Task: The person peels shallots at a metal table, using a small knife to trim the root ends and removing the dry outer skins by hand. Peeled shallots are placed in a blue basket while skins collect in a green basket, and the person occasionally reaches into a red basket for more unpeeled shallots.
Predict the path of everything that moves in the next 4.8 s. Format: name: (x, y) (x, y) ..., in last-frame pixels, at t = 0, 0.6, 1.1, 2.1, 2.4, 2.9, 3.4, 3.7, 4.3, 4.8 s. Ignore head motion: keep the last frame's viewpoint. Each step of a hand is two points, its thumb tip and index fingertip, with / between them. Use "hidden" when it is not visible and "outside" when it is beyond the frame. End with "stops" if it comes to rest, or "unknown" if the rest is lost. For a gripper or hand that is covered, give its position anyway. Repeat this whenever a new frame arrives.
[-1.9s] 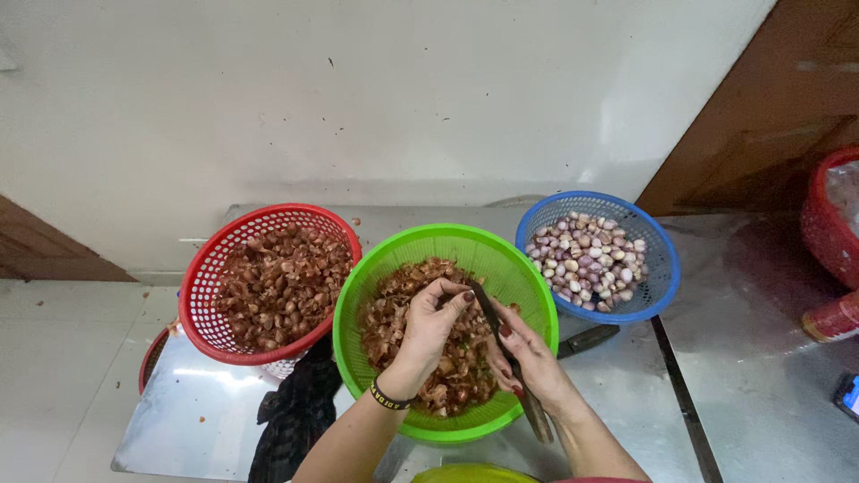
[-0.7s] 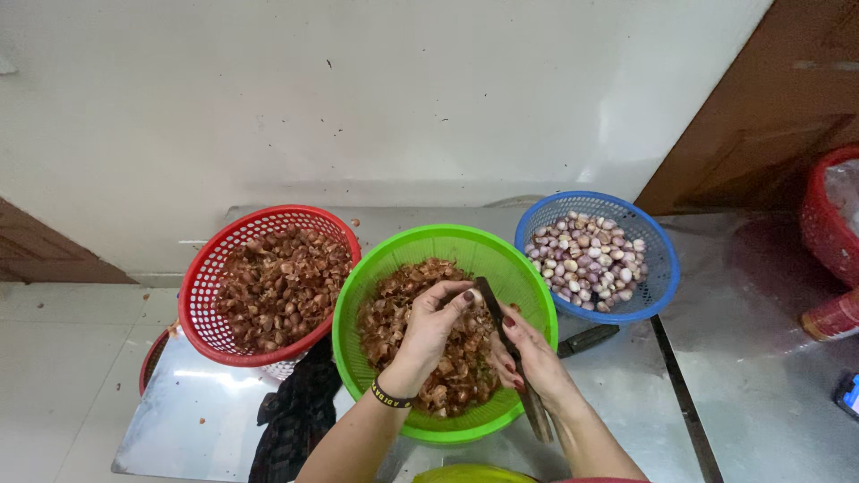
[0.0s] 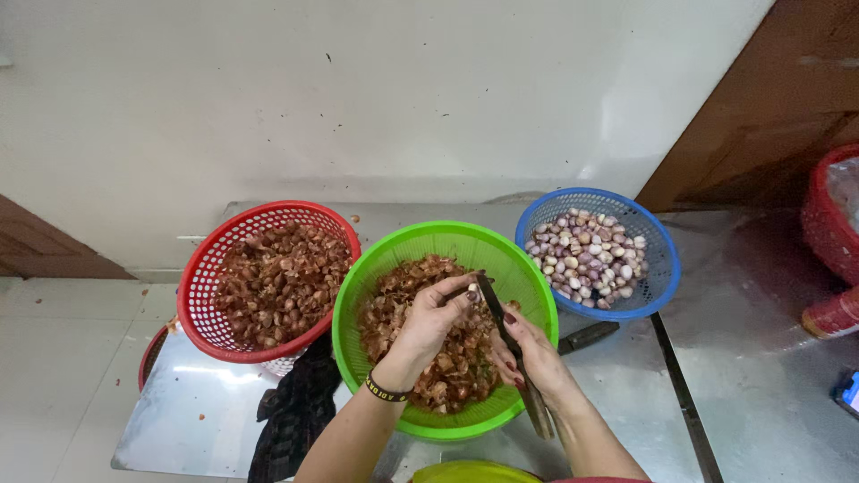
small knife with wooden handle: (514, 354) (507, 350) (508, 351) (513, 357) (503, 340) (566, 306) (502, 360) (495, 345) (507, 357) (513, 356)
small shallot: (472, 288) (468, 289) (469, 297) (478, 307) (478, 312) hidden hidden hidden hidden hidden
left hand: (469, 294)/(477, 277) (464, 291)/(470, 276) (470, 293)/(475, 280) (472, 302)/(471, 300) (467, 304)/(468, 305) (462, 303)/(461, 288) (465, 302)/(468, 291) stops
right hand: (510, 320)/(486, 301) (495, 321)/(484, 288) (499, 319)/(479, 294) (497, 320)/(499, 282) (480, 331)/(482, 302) (590, 269)/(559, 283) (487, 339)/(484, 300) (488, 329)/(488, 298) (497, 332)/(484, 305) (507, 328)/(486, 304)

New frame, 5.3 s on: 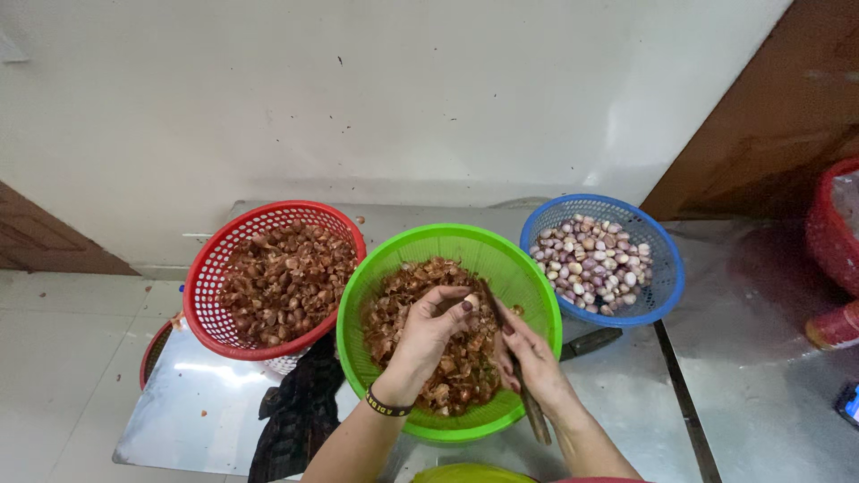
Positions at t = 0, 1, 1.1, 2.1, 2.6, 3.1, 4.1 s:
small knife with wooden handle: (514, 360) (513, 356) (521, 353) (630, 266) (565, 320) (521, 347) (525, 340)
handful of unpeeled shallots: hidden hidden hidden hidden hidden (334, 259) (336, 291)
left hand: (465, 304)/(468, 294) (465, 305)/(468, 290) (459, 302)/(466, 290) (332, 256)/(334, 251) (311, 283)/(300, 271) (344, 257)/(342, 245) (353, 290)/(354, 273)
right hand: (507, 332)/(495, 297) (503, 329)/(490, 300) (511, 321)/(496, 296) (614, 248)/(626, 228) (566, 292)/(543, 284) (515, 321)/(497, 309) (522, 312)/(520, 356)

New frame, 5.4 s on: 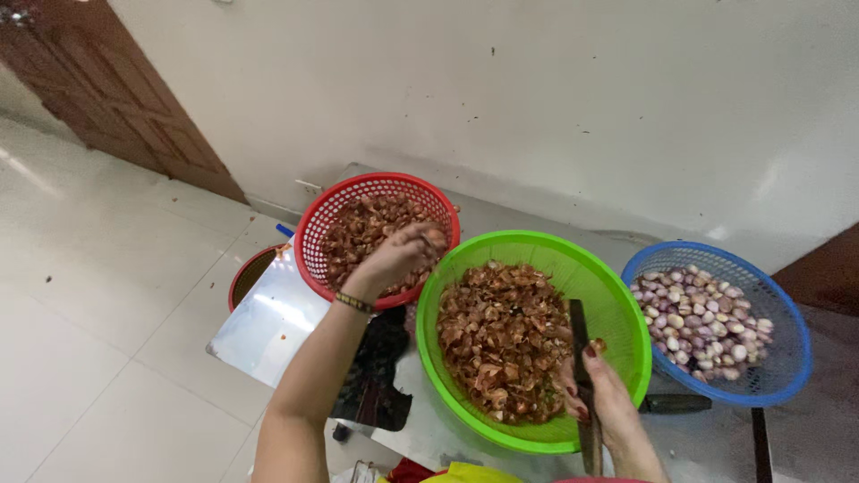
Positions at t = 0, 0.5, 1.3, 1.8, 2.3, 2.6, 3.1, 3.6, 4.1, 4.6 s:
small knife with wooden handle: (585, 384) (572, 350) (580, 360) (568, 371) (569, 353) (572, 360) (583, 369) (572, 379) (574, 372) (578, 380)
handful of unpeeled shallots: (432, 240) (529, 323) (536, 328) hidden hidden hidden hidden hidden hidden hidden
small shallot: hidden hidden (554, 342) (551, 314) (552, 310) (559, 300) (539, 294) (546, 316) (545, 307) (544, 309)
left hand: (432, 234)/(443, 220) (540, 322)/(553, 328) (547, 348)/(558, 333) (543, 317)/(547, 312) (547, 310)/(548, 307) (547, 302)/(559, 294) (540, 297)/(552, 291) (543, 317)/(546, 317) (543, 311)/(547, 308) (538, 318)/(551, 304)
right hand: (591, 352)/(565, 334) (549, 352)/(561, 325) (558, 338)/(571, 321) (555, 360)/(567, 321) (562, 346)/(568, 318) (586, 336)/(563, 338) (587, 337)/(570, 317) (556, 344)/(560, 312) (577, 339)/(555, 318) (583, 348)/(562, 320)

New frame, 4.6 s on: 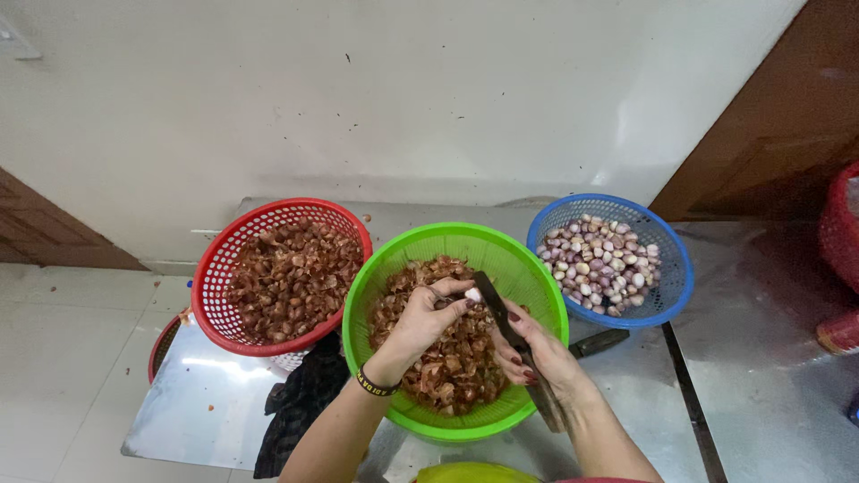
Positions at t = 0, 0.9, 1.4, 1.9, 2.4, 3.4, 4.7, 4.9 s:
small knife with wooden handle: (518, 350) (492, 343) (519, 347) (598, 281) (515, 309) (494, 339) (493, 313) (498, 318)
small shallot: hidden hidden hidden hidden (485, 310) (474, 290) (480, 298) (488, 303)
left hand: (469, 304)/(477, 287) (462, 292)/(460, 285) (454, 292)/(459, 292) (469, 306)/(472, 295) (481, 305)/(482, 302) (458, 291)/(476, 279) (480, 304)/(472, 297) (484, 313)/(475, 303)
right hand: (514, 320)/(491, 298) (485, 334)/(488, 289) (503, 308)/(498, 276) (590, 252)/(605, 232) (490, 317)/(491, 303) (493, 341)/(493, 294) (490, 318)/(493, 292) (496, 307)/(493, 297)

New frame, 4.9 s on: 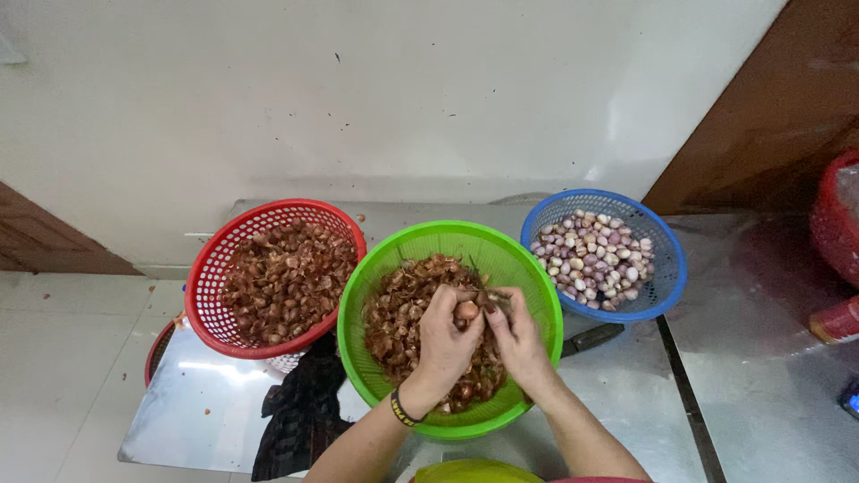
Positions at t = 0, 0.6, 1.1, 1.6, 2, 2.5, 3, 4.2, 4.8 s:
small knife with wooden handle: (494, 315) (503, 343) (509, 345) (509, 345) (511, 345) (505, 345) (519, 330) (510, 321) (507, 339)
small shallot: (483, 301) (463, 290) (468, 287) (469, 285) (468, 288) (467, 286) (469, 290) hidden hidden
small shallot: hidden hidden hidden hidden hidden hidden hidden (481, 301) (465, 290)
left hand: (479, 310)/(471, 301) (462, 290)/(466, 282) (464, 292)/(465, 286) (464, 290)/(464, 283) (469, 293)/(474, 280) (462, 287)/(465, 284) (464, 292)/(472, 277) (472, 301)/(476, 304) (459, 293)/(465, 284)
right hand: (492, 304)/(488, 294) (498, 314)/(482, 284) (497, 314)/(481, 287) (499, 313)/(482, 284) (499, 311)/(478, 289) (496, 317)/(483, 286) (513, 299)/(502, 276) (491, 308)/(494, 289) (506, 323)/(495, 297)

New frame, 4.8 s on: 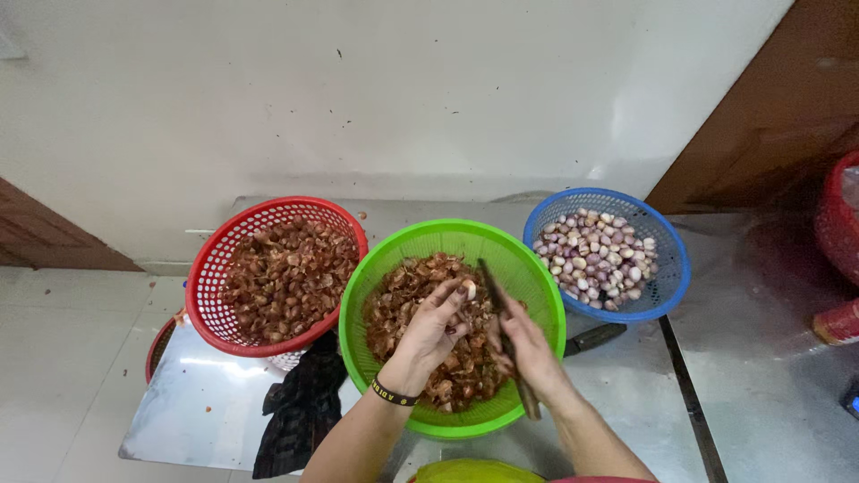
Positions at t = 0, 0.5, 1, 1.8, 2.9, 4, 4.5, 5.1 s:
small knife with wooden handle: (509, 338) (495, 330) (497, 339) (506, 337) (498, 341) (488, 334) (505, 330) (575, 291)
left hand: (460, 291)/(466, 282) (463, 297)/(469, 286) (469, 292)/(478, 277) (456, 289)/(464, 282) (461, 291)/(465, 280) (449, 284)/(450, 277) (445, 287)/(449, 294) (454, 301)/(454, 284)
right hand: (507, 322)/(496, 296) (485, 335)/(484, 294) (500, 317)/(484, 290) (504, 308)/(479, 290) (494, 316)/(476, 289) (478, 331)/(481, 285) (492, 310)/(489, 279) (592, 265)/(563, 283)

